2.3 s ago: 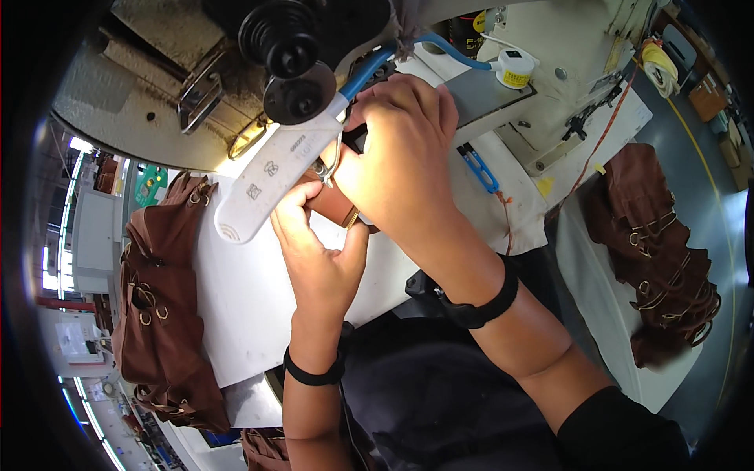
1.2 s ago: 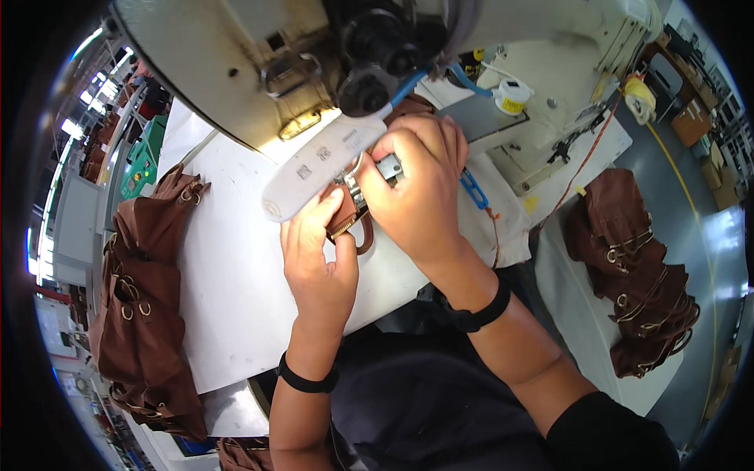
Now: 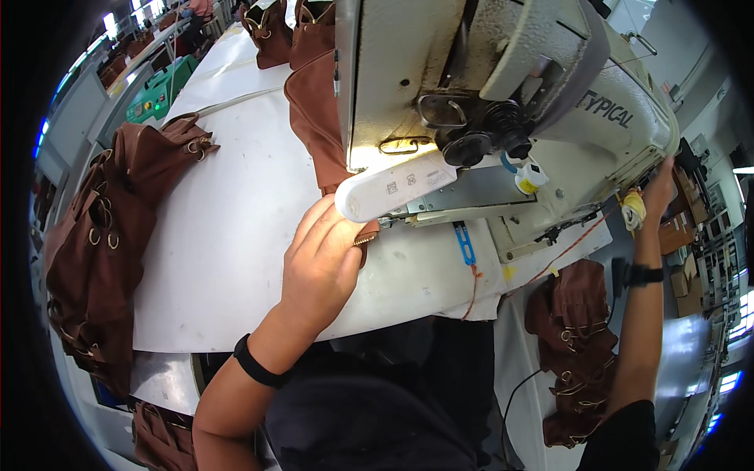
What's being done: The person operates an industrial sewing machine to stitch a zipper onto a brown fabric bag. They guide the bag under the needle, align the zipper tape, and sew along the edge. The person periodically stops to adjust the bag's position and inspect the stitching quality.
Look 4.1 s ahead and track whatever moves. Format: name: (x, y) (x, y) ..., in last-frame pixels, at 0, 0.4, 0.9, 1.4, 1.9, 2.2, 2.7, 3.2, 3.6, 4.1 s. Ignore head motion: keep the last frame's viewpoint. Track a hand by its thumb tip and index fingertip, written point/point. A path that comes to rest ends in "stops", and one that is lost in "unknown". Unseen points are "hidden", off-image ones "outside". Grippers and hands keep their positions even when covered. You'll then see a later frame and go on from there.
brown zippered handbag: (323, 141) (362, 221) (369, 215) (366, 218) (366, 219) (364, 223) (355, 216) (350, 213) (353, 211) (363, 218)
sewing machine handwheel: (669, 139) (669, 120) (672, 139) (672, 142) (672, 143) (683, 134) (673, 127) (675, 153) stops
left hand: (345, 240)/(365, 208) (339, 239)/(361, 213) (337, 239)/(366, 210) (335, 241)/(364, 211) (338, 243)/(365, 214) (342, 242)/(364, 214) (343, 237)/(359, 210) (344, 233)/(355, 216) (350, 231)/(352, 212) (348, 247)/(357, 224)
right hand: (670, 155)/(659, 154) (666, 96)/(661, 100) (677, 142)/(668, 138) (665, 152)/(658, 146) (662, 160)/(656, 150) (688, 138)/(681, 139) (679, 151)/(673, 147) (404, 191)/(408, 207) (389, 220)/(393, 233) (377, 233)/(362, 242)

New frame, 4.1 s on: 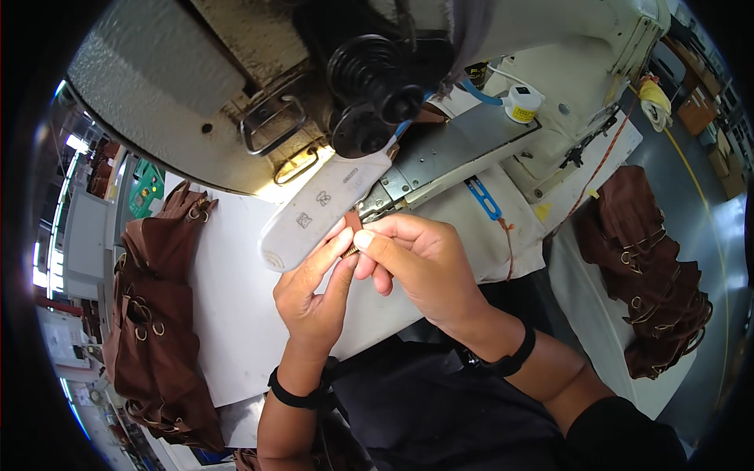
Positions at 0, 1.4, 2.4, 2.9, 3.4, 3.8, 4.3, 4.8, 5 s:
brown zippered handbag: (350, 224) (345, 218) (337, 226) (317, 216) (257, 240) (258, 238) (262, 243) (350, 338) (356, 337)
left hand: (351, 256)/(347, 232) (338, 230)/(338, 215) (337, 238)/(336, 208) (302, 210)/(310, 178) (307, 271)/(333, 234) (254, 299)/(228, 256) (184, 258)/(175, 244) (300, 229)/(304, 219) (320, 218)/(329, 219)
right hand: (367, 237)/(357, 249) (396, 260)/(398, 264) (399, 264)/(398, 264) (365, 179)/(357, 192) (365, 184)/(359, 193) (416, 214)/(401, 207) (391, 245)/(368, 265) (389, 265)/(373, 280) (365, 259)/(370, 264)

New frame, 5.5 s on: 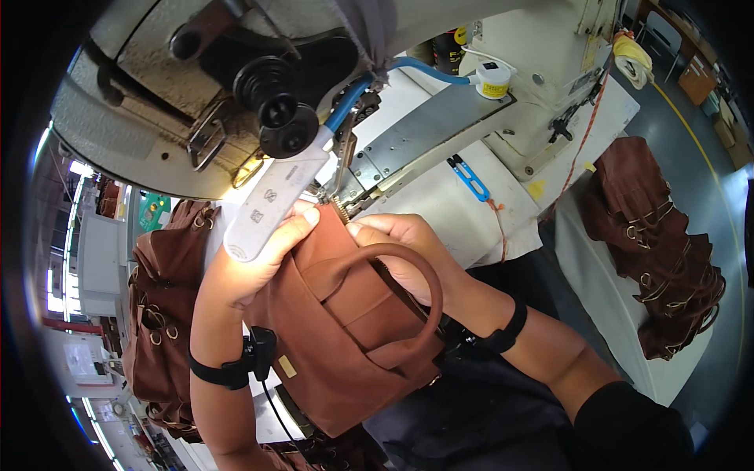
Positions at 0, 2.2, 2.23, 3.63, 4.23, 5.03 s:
brown zippered handbag: (348, 320) (338, 318) (337, 318) (309, 304) (309, 333) (334, 314)
left hand: (304, 216)/(314, 214) (313, 205)/(318, 192) (311, 203)/(316, 191) (309, 172)/(321, 165) (276, 184)/(280, 172) (398, 346)/(393, 337)
right hand: (352, 231)/(354, 254) (364, 251)/(359, 249) (363, 251)/(357, 249) (363, 236)/(372, 254) (424, 282)/(419, 287) (416, 318)/(422, 334)

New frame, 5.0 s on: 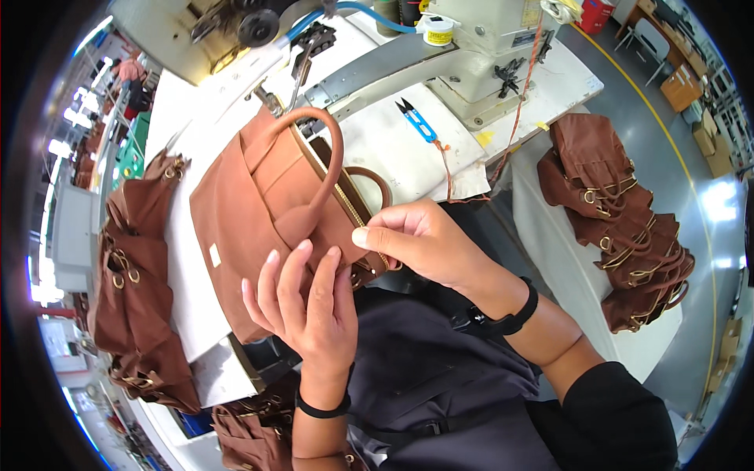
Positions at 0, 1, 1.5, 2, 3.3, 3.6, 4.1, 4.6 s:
brown zippered handbag: (277, 218) (277, 227) (278, 200) (269, 201) (261, 181) (265, 175) (261, 183) (257, 180)
left hand: (341, 269)/(334, 256) (215, 262)/(179, 224) (381, 273)/(307, 206) (378, 260)/(311, 199) (341, 204)/(294, 153) (323, 220)/(293, 186) (313, 213)/(299, 192) (310, 209)/(299, 186)
right hand: (357, 235)/(364, 257) (348, 241)/(371, 267) (353, 250)/(374, 277) (350, 240)/(373, 263) (320, 176)/(338, 206) (316, 177)/(333, 207) (317, 185)/(324, 202) (316, 178)/(320, 201)

